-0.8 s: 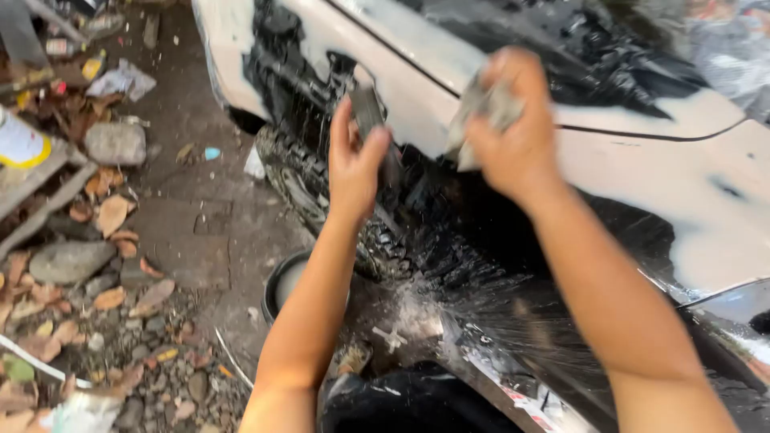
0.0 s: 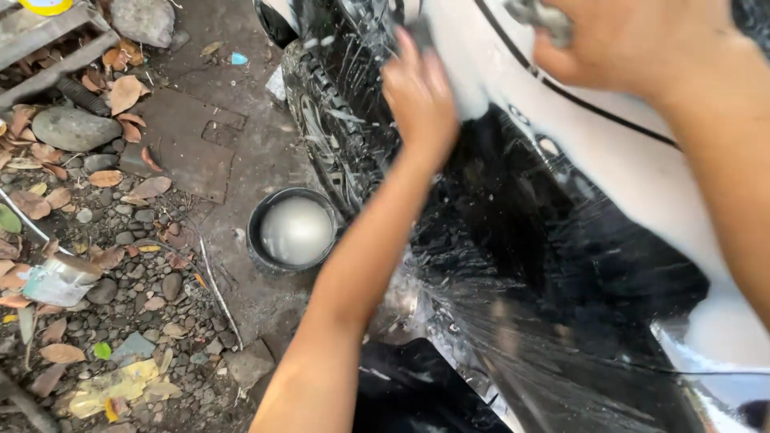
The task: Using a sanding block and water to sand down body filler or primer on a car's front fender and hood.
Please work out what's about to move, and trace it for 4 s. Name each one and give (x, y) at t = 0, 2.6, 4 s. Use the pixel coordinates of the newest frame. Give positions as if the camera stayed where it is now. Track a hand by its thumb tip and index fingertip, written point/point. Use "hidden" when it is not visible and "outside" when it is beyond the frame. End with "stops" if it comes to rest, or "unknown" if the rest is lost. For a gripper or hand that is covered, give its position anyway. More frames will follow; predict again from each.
dark gray sanding block: (417, 35) (448, 51) outside
crumpled gray rag: hidden (592, 5) outside
left hand: (445, 82)/(414, 53) (471, 99)/(438, 62) (538, 6)/outside

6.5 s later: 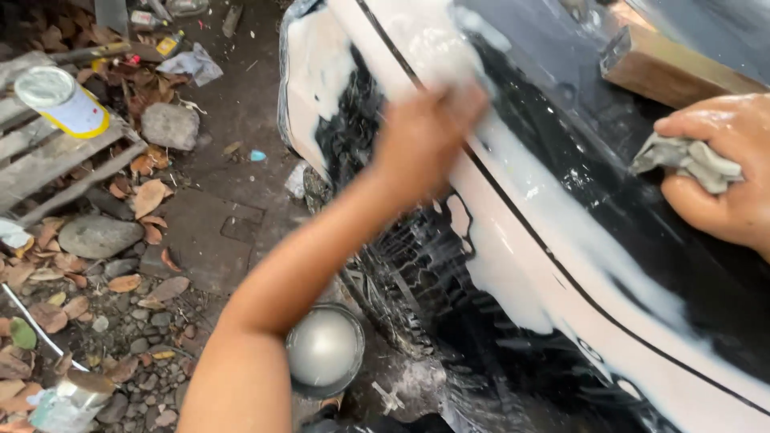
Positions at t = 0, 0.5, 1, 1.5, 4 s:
dark gray sanding block: (466, 94) (383, 4) (499, 74) (438, 127) (625, 370)
crumpled gray rag: (688, 160) (690, 159) (692, 160) (685, 138) hidden
left hand: (431, 82)/(447, 53) (386, 19)/outside (524, 101)/(516, 47) (432, 150)/(444, 125) (617, 373)/(639, 347)
right hand: (672, 159)/(666, 128) (673, 160)/(677, 135) (674, 167)/(677, 143) (685, 160)/(683, 133) unknown

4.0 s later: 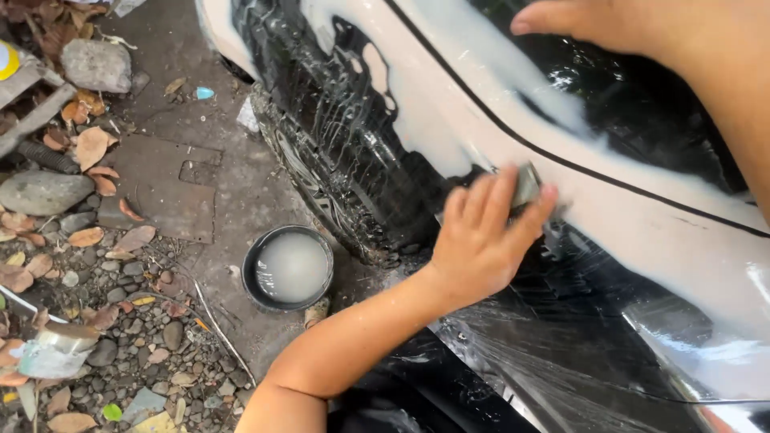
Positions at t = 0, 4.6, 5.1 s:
dark gray sanding block: (522, 188) outside outside
left hand: (517, 196)/(531, 157) outside outside

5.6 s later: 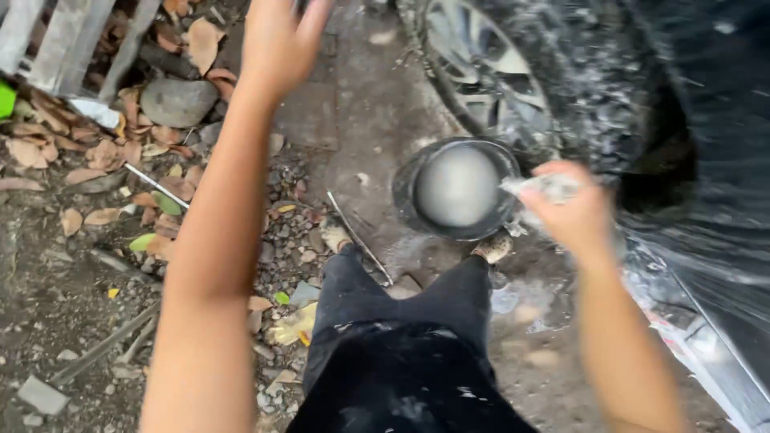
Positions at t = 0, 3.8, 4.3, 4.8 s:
left hand: (325, 1)/outside outside outside unknown

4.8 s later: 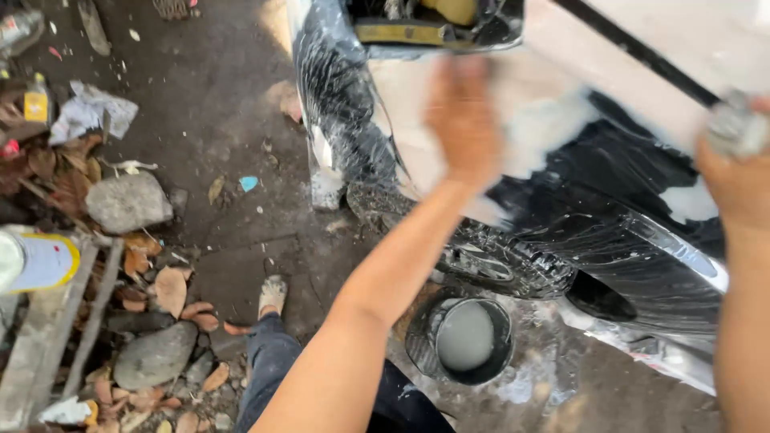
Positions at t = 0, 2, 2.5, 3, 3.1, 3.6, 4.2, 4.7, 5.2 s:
dark gray sanding block: (470, 66) (571, 62) (388, 21) (434, 70) (503, 82) (458, 54) (331, 3) (373, 104) (498, 115)
crumpled gray rag: (736, 125) hidden hidden (658, 206) (667, 206) (509, 187) (447, 128) (385, 67) (446, 42)
left hand: (573, 102)/(619, 71) (519, 87)/(556, 81) (422, 43)/(443, 18) (416, 79)/(445, 67) (454, 79)/(489, 81) (429, 90)/(469, 43) outside/(350, 28) (333, 90)/(384, 75) (386, 86)/(458, 64)

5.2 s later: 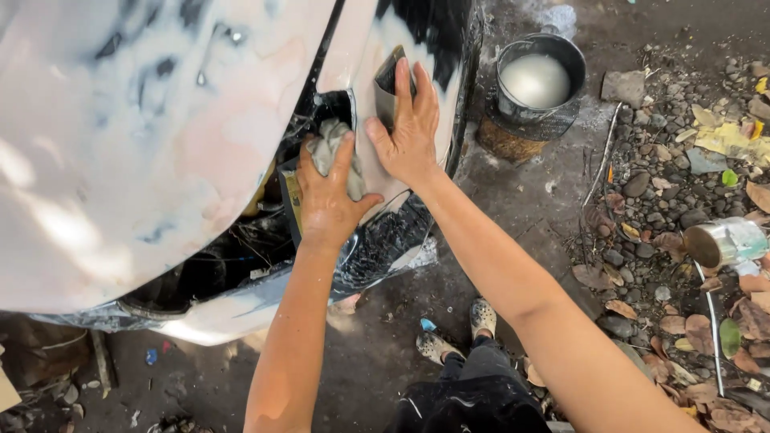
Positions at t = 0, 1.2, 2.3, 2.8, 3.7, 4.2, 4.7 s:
dark gray sanding block: (391, 88) (422, 14) (389, 51) (374, 175) (416, 119) (427, 121) (460, 21)
crumpled gray rag: (333, 153) (329, 6) (265, 27) (262, 15) (261, 11) (272, 5) (234, 25)
left hand: (375, 198)/(353, 136) (333, 46)/outside (245, 47)/(239, 7) (249, 34)/outside (273, 25)/(275, 30) (276, 35)/outside (234, 60)/(215, 49)
right hand: (368, 116)/(405, 63) (409, 53)/(429, 23) (377, 101)/(395, 72) (372, 179)/(393, 151) (407, 136)/(428, 107) (427, 123)/(441, 96) (452, 30)/(461, 10)

